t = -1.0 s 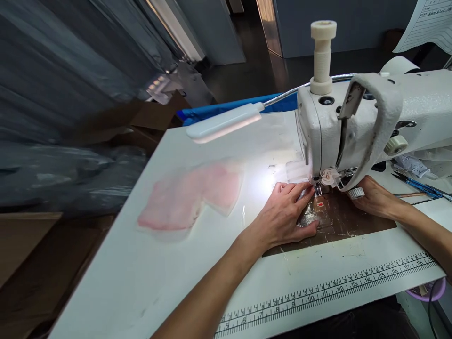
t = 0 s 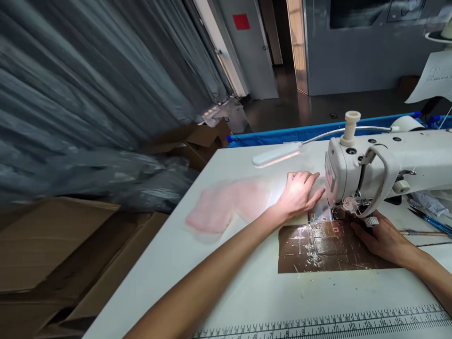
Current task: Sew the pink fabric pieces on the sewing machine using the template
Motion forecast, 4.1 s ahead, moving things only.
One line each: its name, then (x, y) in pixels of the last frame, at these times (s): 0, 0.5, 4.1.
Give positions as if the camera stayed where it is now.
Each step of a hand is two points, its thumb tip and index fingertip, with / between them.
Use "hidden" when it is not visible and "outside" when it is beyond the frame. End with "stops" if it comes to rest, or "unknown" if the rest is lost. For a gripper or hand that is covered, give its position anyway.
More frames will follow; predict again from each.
sheer pink fabric piece: (311, 181) (295, 167) hidden
left hand: (321, 190)/(317, 188) (304, 169)/(303, 161) (289, 180)/(288, 180)
right hand: (355, 224)/(351, 225) (355, 220)/(347, 222) (365, 182)/(359, 194)

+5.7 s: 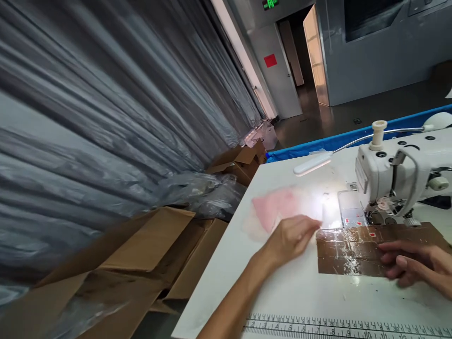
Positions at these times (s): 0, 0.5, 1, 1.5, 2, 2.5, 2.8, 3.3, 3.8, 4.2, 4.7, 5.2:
sheer pink fabric piece: (272, 224) (371, 280) (363, 238) (377, 232) (352, 252) (360, 245) (362, 240) (362, 241) (362, 242) (358, 241) (363, 243) (365, 243)
left hand: (314, 229)/(322, 229) (369, 271)/(387, 247) (344, 218)/(345, 213) unknown
right hand: (395, 257)/(379, 252) (371, 289)/(362, 280) (389, 240)/(401, 247) (409, 250)/(401, 237) (356, 251)/(344, 245) (379, 240)/(365, 232) (387, 237)/(370, 229) (389, 243)/(371, 237) (398, 256)/(378, 256) (398, 257)/(377, 255) (390, 251)/(372, 247) (385, 245)/(368, 238)

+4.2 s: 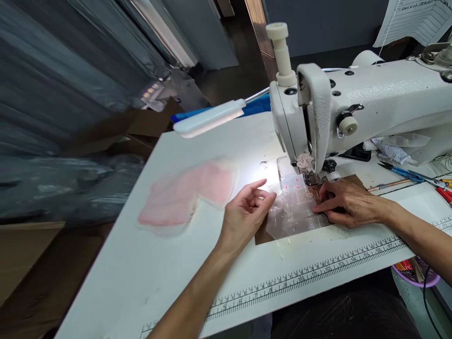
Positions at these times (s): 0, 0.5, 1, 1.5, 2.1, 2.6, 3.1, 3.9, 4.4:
sheer pink fabric piece: (293, 207) (299, 208) (302, 207) (300, 207) (301, 206) (303, 202) (303, 195) (298, 192) (301, 190)
left hand: (276, 195)/(270, 182) (307, 197)/(306, 188) (302, 196)/(302, 183) (303, 198)/(304, 184) (303, 197)/(305, 182) (305, 207)/(308, 199) (305, 196)/(306, 186) (305, 208)/(309, 202) (305, 209)/(311, 208)
right hand: (328, 212)/(311, 216) (322, 209)/(308, 209) (318, 204)/(305, 201) (318, 204)/(305, 202) (320, 204)/(308, 201) (319, 201)/(307, 200) (317, 200)/(306, 194) (324, 190)/(318, 193) (319, 195)/(308, 191)

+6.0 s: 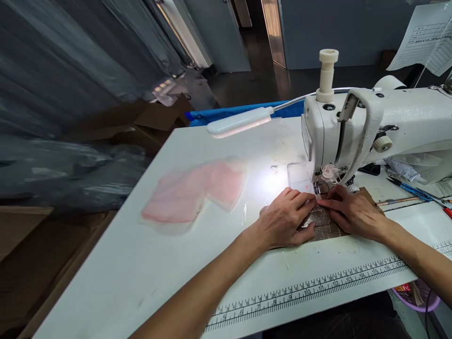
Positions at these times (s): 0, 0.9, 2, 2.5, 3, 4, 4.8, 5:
cream lace scrap: hidden hidden hidden (382, 200) (427, 291) (403, 238) (436, 283) (437, 274)
white fabric scrap: (405, 170) (405, 170) (405, 170) (405, 170) (405, 170) (408, 171) (349, 251) (343, 246)
left hand: (313, 221)/(320, 205) (314, 214)/(313, 195) (315, 203)/(320, 186) (345, 235)/(370, 228) (378, 234)/(387, 231) (405, 170)/(394, 154) (355, 247)/(346, 227) (338, 255)/(324, 218)
right hand: (329, 208)/(317, 203) (338, 186)/(335, 194) unknown

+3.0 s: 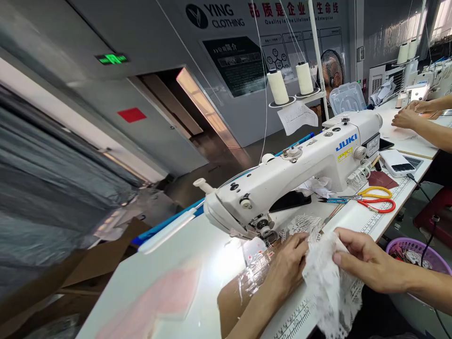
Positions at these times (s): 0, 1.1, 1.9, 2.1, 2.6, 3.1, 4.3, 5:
cream lace scrap: (326, 278) (338, 241) (313, 269) (316, 262) (313, 235) (301, 244) (320, 243) (329, 214)
white fabric scrap: (316, 187) (318, 190) (269, 285) (272, 283) (290, 269) (297, 266) (300, 257) (317, 245)
left hand: (309, 253)/(317, 244) (320, 189)/(310, 182) (272, 278)/(281, 263) (273, 293)/(263, 267) (284, 287)/(286, 280) (296, 253)/(301, 256) (306, 265)/(302, 252) (303, 253)/(311, 255)
right hand: (330, 252)/(328, 257) (341, 252)/(334, 243) (312, 260)/(299, 262) (308, 261)/(300, 254) (306, 233)/(306, 228) (290, 245)/(291, 241) (301, 251)/(321, 252) (323, 214)/(329, 215)

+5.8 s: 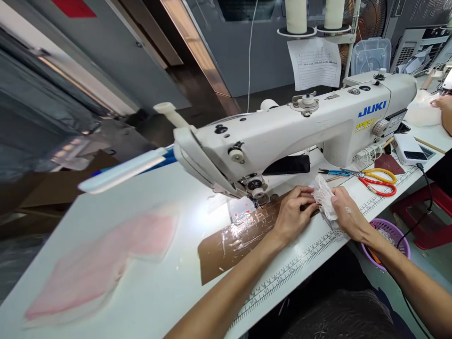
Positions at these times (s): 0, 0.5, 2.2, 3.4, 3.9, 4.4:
cream lace scrap: (325, 198) (328, 205) (320, 187) (312, 163) stops
white fabric scrap: (328, 212) (325, 198) (313, 181) (322, 159) stops
left hand: (316, 203)/(318, 208) (316, 202)/(318, 204) (295, 191)/(297, 191) (306, 231)/(309, 216) (224, 178)/(227, 185) (190, 185)/(195, 181)
right hand: (330, 197)/(322, 199) (330, 202)/(325, 201) (324, 198)/(323, 181) unknown

